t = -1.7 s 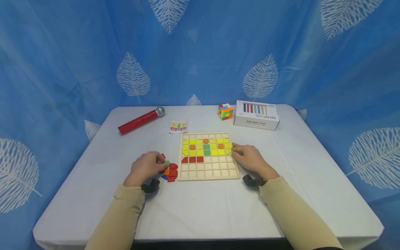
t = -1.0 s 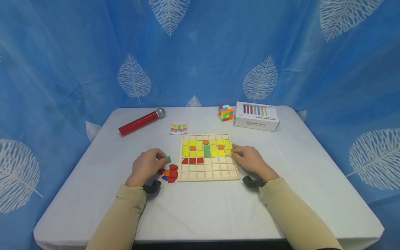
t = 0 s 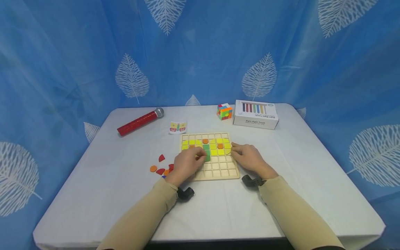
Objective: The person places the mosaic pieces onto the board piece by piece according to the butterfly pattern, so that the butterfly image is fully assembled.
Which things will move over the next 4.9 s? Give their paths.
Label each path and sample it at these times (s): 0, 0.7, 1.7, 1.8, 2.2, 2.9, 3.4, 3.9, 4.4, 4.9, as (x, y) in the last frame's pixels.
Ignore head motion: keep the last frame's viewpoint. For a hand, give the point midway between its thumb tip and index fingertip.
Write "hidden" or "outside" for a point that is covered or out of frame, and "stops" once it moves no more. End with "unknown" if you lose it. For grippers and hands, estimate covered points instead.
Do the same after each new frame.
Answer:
left hand: (207, 158) (207, 160) (174, 163) (175, 166) (173, 165) stops

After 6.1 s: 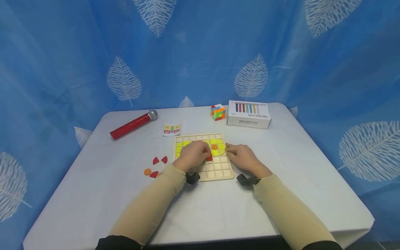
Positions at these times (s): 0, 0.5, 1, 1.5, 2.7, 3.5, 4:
red square tile: (166, 176) (166, 176) (166, 176) (166, 175) (209, 158) (216, 159) (216, 159)
left hand: (211, 156) (210, 162) (158, 160) (167, 177) (209, 157) (206, 157) (150, 157)

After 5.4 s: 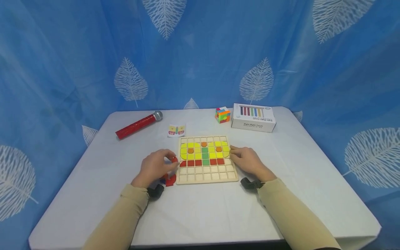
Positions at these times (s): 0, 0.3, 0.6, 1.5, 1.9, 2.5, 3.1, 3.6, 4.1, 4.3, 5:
red quarter-circle tile: (174, 160) (200, 164) (221, 162) (229, 164) stops
red quarter-circle tile: (161, 161) (161, 161) (161, 161) (161, 161) (161, 161) (161, 161) (161, 161) (164, 162) (183, 171) stops
left hand: (178, 164) (204, 168) (224, 166) (231, 166) (232, 163) (229, 160) (158, 158) (167, 163) (183, 171) (184, 171) (180, 167)

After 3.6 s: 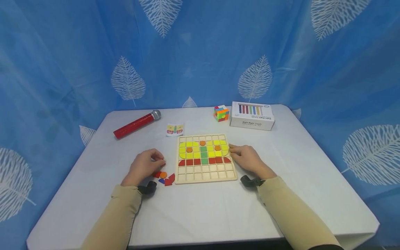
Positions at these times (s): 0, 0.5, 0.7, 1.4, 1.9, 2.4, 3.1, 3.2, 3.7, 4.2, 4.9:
red quarter-circle tile: (162, 161) (182, 170) stops
orange round tile: (163, 175) (163, 175) (163, 175) (163, 175) (163, 175) (164, 175) (183, 168) (187, 167) stops
red quarter-circle tile: (157, 174) hidden hidden hidden hidden hidden hidden hidden hidden (158, 173) (175, 166)
left hand: (165, 162) (181, 170) (183, 170) (178, 166) (161, 171) (165, 176) (183, 168) (188, 168) (189, 167) (159, 175) (176, 169)

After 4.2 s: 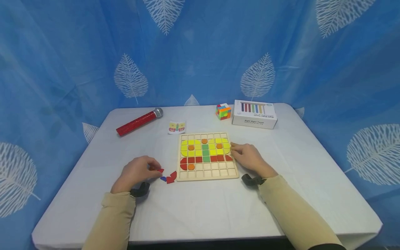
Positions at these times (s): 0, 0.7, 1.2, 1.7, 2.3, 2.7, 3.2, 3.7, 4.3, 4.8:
red quarter-circle tile: (160, 170) (177, 164) (198, 165) (201, 169) (200, 166) stops
blue semicircle tile: (163, 178) (163, 178) (163, 178) (163, 178) (163, 178) (163, 178) (164, 178) (164, 177) (177, 165) (210, 166)
left hand: (161, 172) (178, 166) (201, 168) (205, 174) (201, 170) (201, 169) (185, 156) (166, 178) (177, 169) (209, 168)

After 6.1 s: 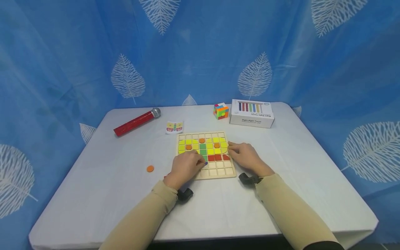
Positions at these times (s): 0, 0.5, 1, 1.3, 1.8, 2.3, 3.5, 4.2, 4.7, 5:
red quarter-circle tile: (167, 180) (167, 180) (165, 178) (186, 168) (211, 163) (211, 167) (213, 164) stops
orange round tile: (150, 169) (150, 169) (150, 169) (150, 169) (150, 169) (150, 169) (150, 169) (156, 168) (209, 160) (219, 162)

